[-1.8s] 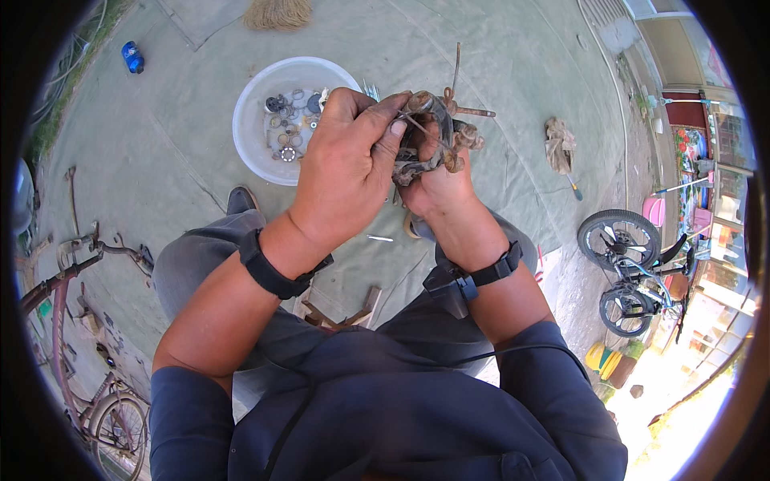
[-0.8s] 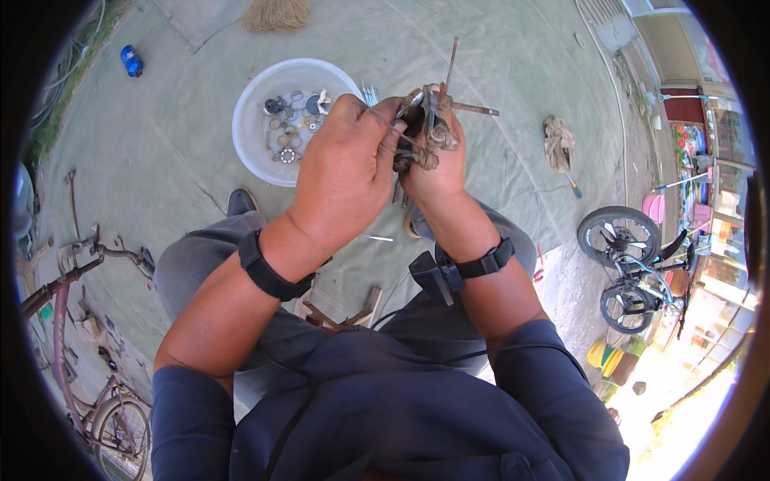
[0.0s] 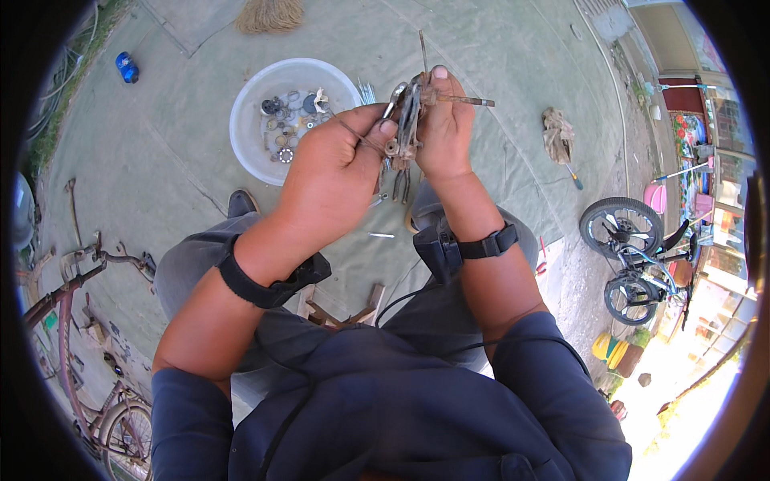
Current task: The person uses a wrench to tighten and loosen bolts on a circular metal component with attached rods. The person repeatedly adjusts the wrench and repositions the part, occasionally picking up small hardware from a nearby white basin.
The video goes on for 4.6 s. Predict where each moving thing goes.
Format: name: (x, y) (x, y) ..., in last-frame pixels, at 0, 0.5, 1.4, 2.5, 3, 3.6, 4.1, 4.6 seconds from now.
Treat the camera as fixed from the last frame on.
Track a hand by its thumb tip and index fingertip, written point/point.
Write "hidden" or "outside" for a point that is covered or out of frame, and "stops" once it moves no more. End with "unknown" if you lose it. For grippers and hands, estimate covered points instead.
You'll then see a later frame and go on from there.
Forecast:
silver open-end wrench: (386, 113) (369, 117) (285, 84) (312, 101) (318, 102) (319, 104) (308, 106) (305, 104)
rusty bicycle brake caliper: (410, 114) (395, 120) (387, 133) (359, 164) (354, 162) (361, 164) (367, 157) (360, 159)
left hand: (390, 126)/(395, 114) (373, 124)/(381, 127) (316, 78)/(321, 73) (349, 105)/(348, 92) (348, 105)/(348, 102) (349, 107)/(348, 107) (344, 102)/(341, 103) (337, 101)/(336, 108)
right hand: (440, 68)/(412, 93) (432, 68)/(409, 93) (416, 73)/(398, 105) (374, 113)/(385, 122) (370, 115)/(381, 125) (374, 114)/(384, 122) (387, 99)/(389, 117) (384, 104)/(377, 125)

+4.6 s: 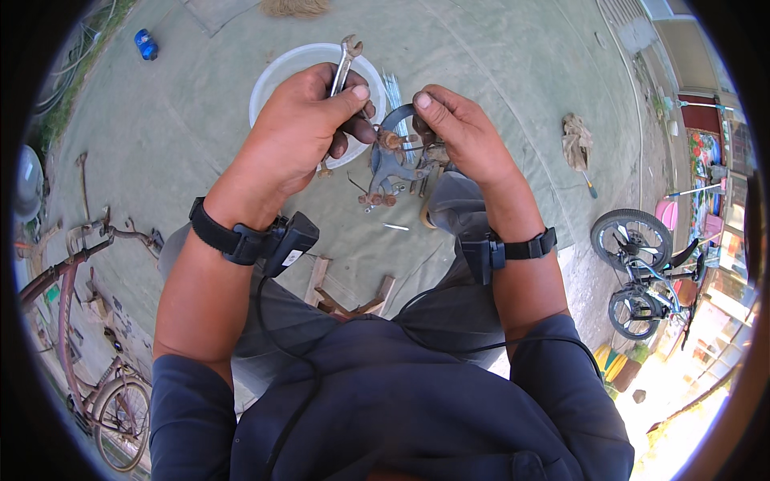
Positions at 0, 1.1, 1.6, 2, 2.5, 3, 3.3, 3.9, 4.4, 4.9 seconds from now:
silver open-end wrench: (337, 87) (329, 84) (325, 81) (329, 85) (329, 85) (334, 86) (342, 89) (333, 97) (328, 98) (333, 115)
rusty bicycle brake caliper: (389, 147) (384, 140) (382, 137) (384, 139) (383, 138) (383, 137) (392, 139) (399, 127) (398, 125) (405, 126)
left hand: (371, 86)/(368, 93) (355, 82)/(358, 89) (350, 79)/(354, 86) (353, 81)/(357, 87) (354, 81)/(357, 88) (360, 85)/(359, 95) (367, 93)/(365, 104) (358, 94)/(361, 100) (354, 96)/(353, 101) (361, 108)/(361, 113)
right hand: (417, 93)/(406, 114) (441, 102)/(414, 113) (434, 130)/(405, 106) (426, 123)/(407, 107) (431, 134)/(409, 110) (429, 120)/(409, 108) (429, 99)/(416, 111) (445, 83)/(432, 99) (437, 90)/(428, 103) (440, 85)/(434, 99)

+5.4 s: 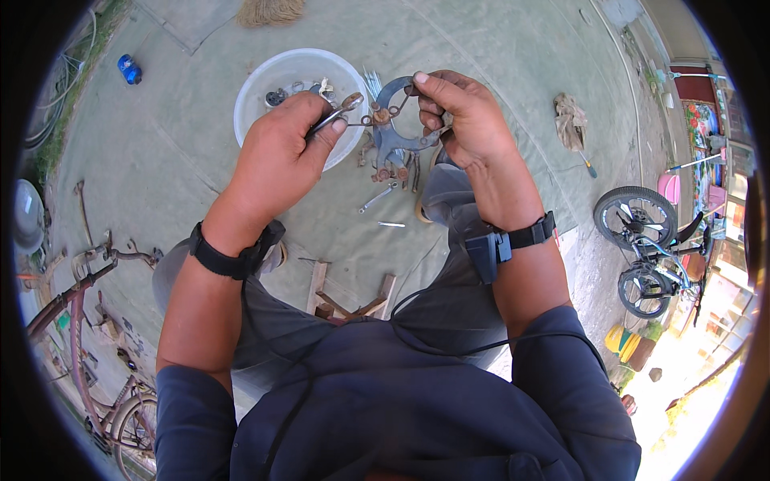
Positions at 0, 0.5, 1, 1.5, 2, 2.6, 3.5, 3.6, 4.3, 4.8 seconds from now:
silver open-end wrench: (322, 123) (322, 122) (315, 115) (304, 91) (322, 114) (337, 116) (332, 116) (331, 117) (319, 117) (309, 110)
rusty bicycle brake caliper: (386, 124) (389, 120) (386, 120) (391, 113) (394, 101) (389, 103) (384, 107) (384, 107) (383, 89) (411, 89)
left hand: (338, 125)/(327, 116) (342, 124)/(327, 125) (336, 118)/(326, 115) (325, 97)/(324, 86) (331, 121)/(335, 95) (324, 131)/(339, 105) (338, 126)/(342, 105) (337, 126)/(341, 105) (325, 120)/(326, 97) (318, 111)/(325, 105)
right hand: (418, 71)/(416, 88) (422, 66)/(423, 87) (419, 73)/(412, 89) (424, 69)/(416, 85) (435, 63)/(428, 75) (433, 70)/(428, 71) (425, 70)/(414, 82) (424, 70)/(413, 84) (425, 64)/(427, 70) (441, 83)/(455, 77)

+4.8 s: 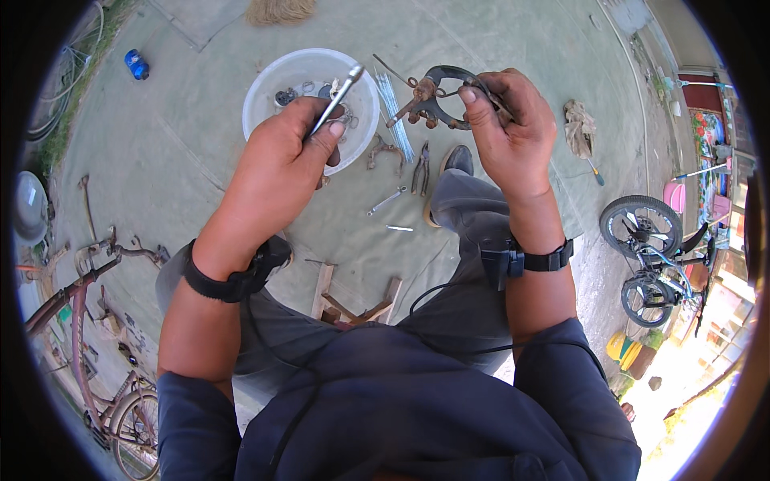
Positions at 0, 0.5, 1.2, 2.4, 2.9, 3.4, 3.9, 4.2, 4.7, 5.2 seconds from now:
silver open-end wrench: (325, 115) (363, 128) (365, 124) (366, 117) (366, 117) (372, 125) (379, 127) (375, 136) (376, 154) (368, 154)
rusty bicycle brake caliper: (430, 96) (425, 107) (421, 108) (414, 137) (410, 136) (421, 139) (428, 147) (453, 150) (443, 167) (428, 172)
left hand: (334, 116)/(341, 110) (360, 124)/(359, 110) (343, 116)/(347, 97) (382, 126)/(397, 128) (385, 123)/(396, 136) (399, 136)/(405, 140) (398, 135)/(399, 150) (374, 144)/(369, 135) (364, 157)/(361, 145) (355, 154)/(344, 141)
right hand: (460, 92)/(474, 86) (451, 104)/(463, 95) (447, 103)/(460, 98) (447, 92)/(422, 103) (430, 94)/(394, 102) (414, 100)/(383, 76) (453, 81)/(379, 93) (450, 77)/(396, 103) (409, 109)/(377, 143) (387, 129)/(361, 158)

